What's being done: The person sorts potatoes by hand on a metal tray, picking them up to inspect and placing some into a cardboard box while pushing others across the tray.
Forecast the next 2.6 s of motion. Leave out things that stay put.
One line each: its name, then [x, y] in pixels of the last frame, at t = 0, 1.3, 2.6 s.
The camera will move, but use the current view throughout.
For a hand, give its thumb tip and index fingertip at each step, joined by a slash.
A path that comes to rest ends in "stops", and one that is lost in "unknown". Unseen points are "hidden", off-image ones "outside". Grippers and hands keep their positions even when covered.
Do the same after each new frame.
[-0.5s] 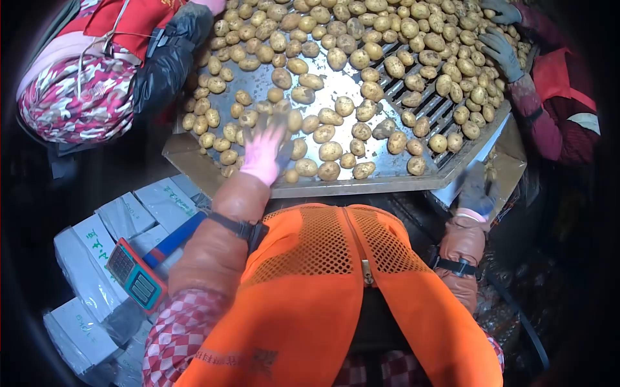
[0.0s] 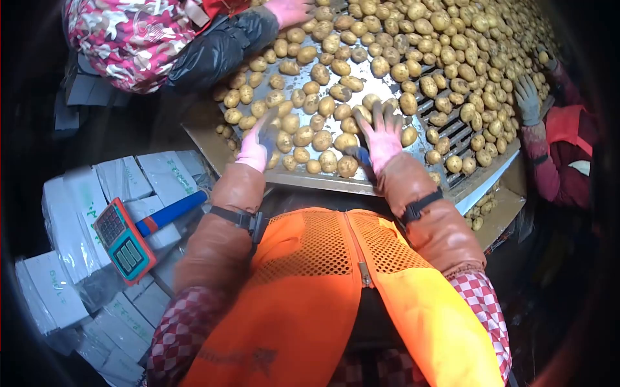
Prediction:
yellow-brown potato: hidden [361, 120] [394, 92]
bunch of potatoes: [276, 126] [258, 77] hidden
left hand: [274, 134]/[274, 112] [282, 100]/[273, 79] [324, 13]/[329, 2]
right hand: [353, 147]/[357, 111] [327, 157]/[318, 135] [380, 88]/[372, 70]

